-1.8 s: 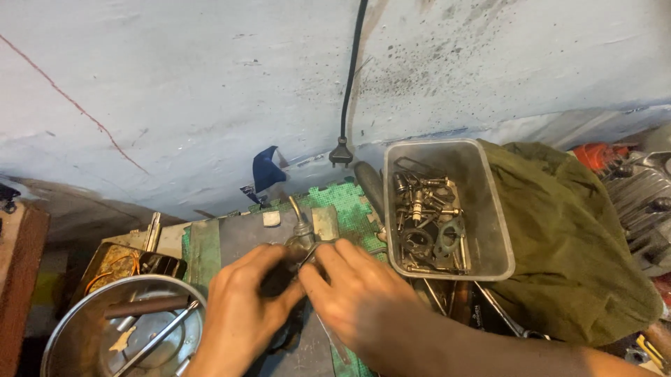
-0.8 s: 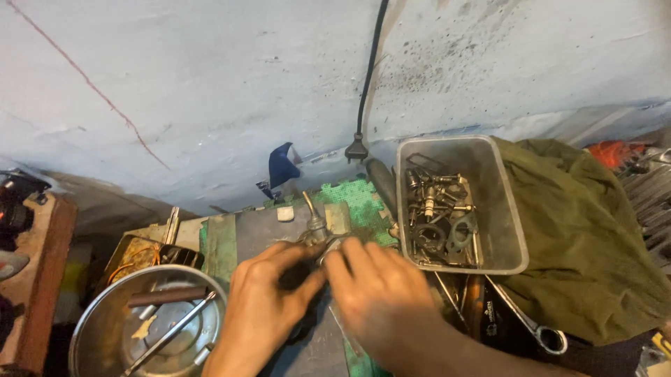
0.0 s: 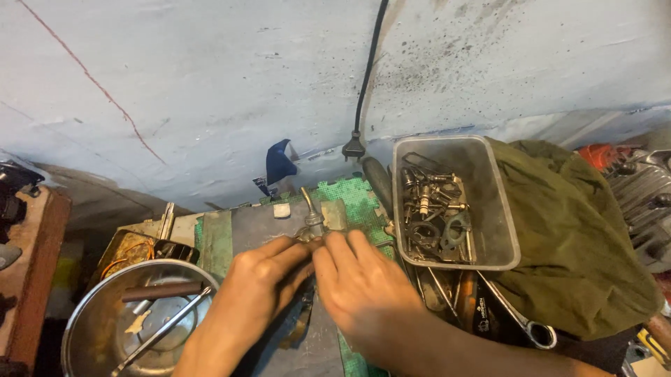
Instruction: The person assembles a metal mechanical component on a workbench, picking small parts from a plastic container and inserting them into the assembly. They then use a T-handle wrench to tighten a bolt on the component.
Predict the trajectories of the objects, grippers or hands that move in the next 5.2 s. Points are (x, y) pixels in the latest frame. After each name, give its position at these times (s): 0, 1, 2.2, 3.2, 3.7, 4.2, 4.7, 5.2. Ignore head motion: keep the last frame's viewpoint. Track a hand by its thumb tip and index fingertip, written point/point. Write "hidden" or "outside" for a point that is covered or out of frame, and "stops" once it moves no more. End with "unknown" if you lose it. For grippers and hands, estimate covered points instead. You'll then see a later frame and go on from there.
carburetor with curved intake pipe: (313, 243) (334, 256) (338, 260) (338, 258) (338, 252) (325, 256) stops
small metal bolt: hidden hidden hidden hidden (411, 234) (342, 249) (340, 251) (327, 244)
left hand: (309, 272)/(313, 251) (335, 273)/(328, 251) (326, 268)/(323, 246) (326, 267)/(322, 245) (331, 261)/(325, 238) (327, 263)/(321, 236) (329, 265)/(324, 239) (329, 257)/(322, 235)
right hand: (339, 289)/(332, 263) (359, 273)/(361, 254) (492, 177)/(471, 156) (465, 179)/(439, 155) (417, 245)/(408, 203) (347, 261)/(325, 205) (347, 258)/(320, 205) (340, 252)/(324, 215)

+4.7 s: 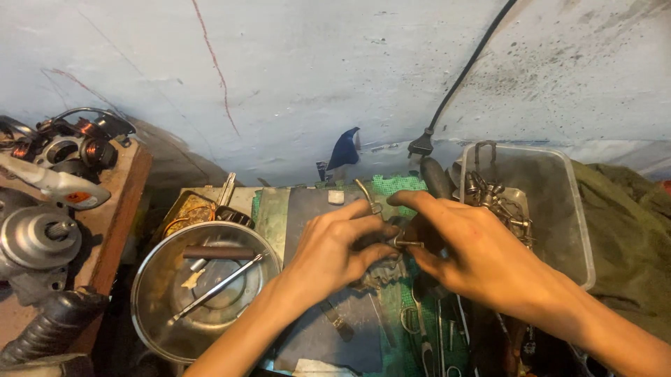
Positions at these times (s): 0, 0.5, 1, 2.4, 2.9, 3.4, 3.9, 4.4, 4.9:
small metal bolt: (409, 243) (396, 235) (407, 235) (399, 238) stops
right hand: (414, 251)/(395, 195) (408, 244)/(398, 205) (431, 244)/(429, 221) (423, 261)/(410, 236) (417, 250)/(414, 221) (409, 249)/(414, 225) (413, 247)/(410, 227) (416, 251)/(410, 229) (415, 252)/(411, 230)

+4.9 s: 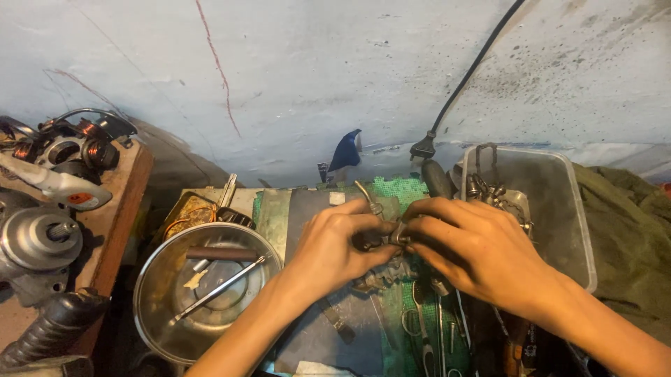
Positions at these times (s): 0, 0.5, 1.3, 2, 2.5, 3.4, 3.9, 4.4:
clear plastic container of parts: (527, 215) (527, 215) (527, 215) (527, 215) (527, 215) (550, 221) (461, 272) (364, 289)
olive green cloth: (630, 246) (630, 246) (630, 246) (630, 246) (646, 256) outside stops
left hand: (390, 253)/(386, 227) (391, 253)/(386, 227) (391, 256)/(387, 232) (391, 252)/(384, 232) (392, 252)/(389, 225) (378, 236)/(375, 216) (388, 321)/(337, 191) outside/(245, 245)
right hand: (416, 253)/(413, 231) (414, 255)/(409, 233) (414, 262)/(404, 236) (595, 293)/(616, 225) outside (591, 322)/(579, 290) (507, 359)/(482, 314) (470, 343)/(455, 280)

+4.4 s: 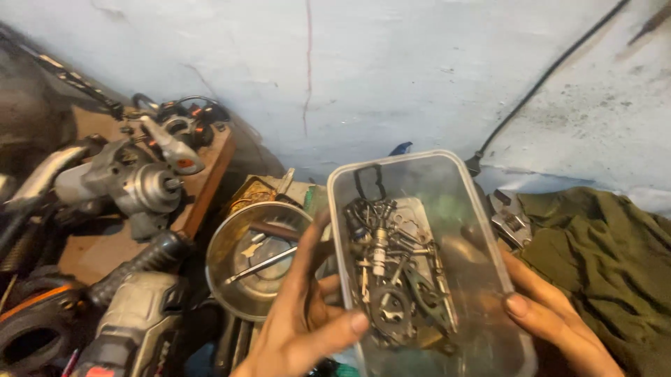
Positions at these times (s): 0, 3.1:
left hand: (359, 322)/(329, 216) (309, 358)/(303, 342)
right hand: (512, 351)/(507, 291) (473, 308)/(467, 280)

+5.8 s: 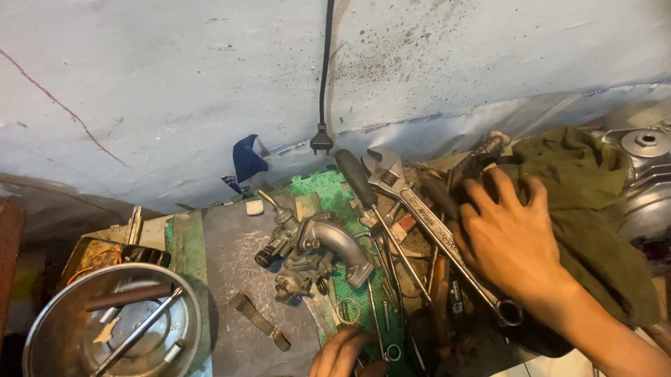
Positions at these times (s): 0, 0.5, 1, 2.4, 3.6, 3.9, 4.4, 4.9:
olive green cloth: (582, 215) (582, 215) (582, 215) (582, 215) (582, 215) (582, 215) (581, 224) (633, 203)
three-way T-handle socket wrench: hidden hidden hidden hidden (464, 164) (457, 217) (350, 285) (389, 282)
left hand: (383, 366)/(375, 347) (385, 365)/(373, 344) (385, 359)/(383, 352) (482, 243)/(432, 190) (483, 237)/(445, 199) (512, 327)/(473, 211) (362, 300)/(373, 275) (395, 292)/(394, 266)
right hand: (458, 224)/(471, 207) (514, 239)/(489, 220) (453, 206)/(421, 178) (437, 180)/(433, 163) (527, 100)/(532, 100) (532, 150)/(543, 161) (520, 271)/(537, 223) (636, 263)/(665, 259)

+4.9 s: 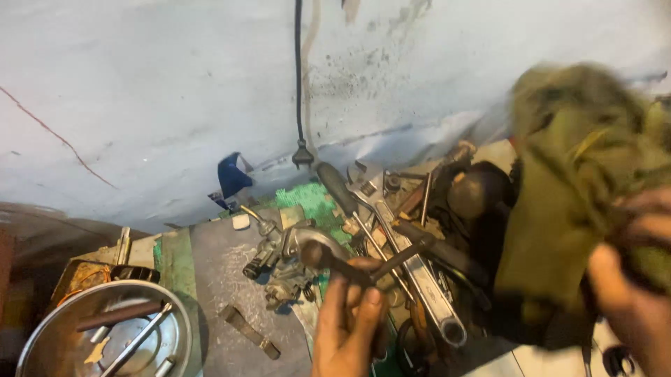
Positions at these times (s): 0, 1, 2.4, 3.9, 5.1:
olive green cloth: (577, 194) (355, 294) (193, 232) stops
three-way T-handle socket wrench: (369, 280) (237, 369) (273, 354) (366, 335) (407, 272)
wooden-handled mallet: (480, 197) (480, 197) (481, 187) (380, 181) (391, 193)
black cloth: (514, 283) (514, 283) (514, 283) (514, 283) (502, 232)
left hand: (375, 289)/(373, 265) (245, 364)/(249, 331) (293, 348)/(293, 332) (389, 353)/(372, 332) (437, 288)/(424, 254)
right hand: (581, 246)/(603, 241) (370, 267)/(358, 264) (429, 187)/(422, 158) (411, 255)/(420, 209) (492, 245)/(509, 225)

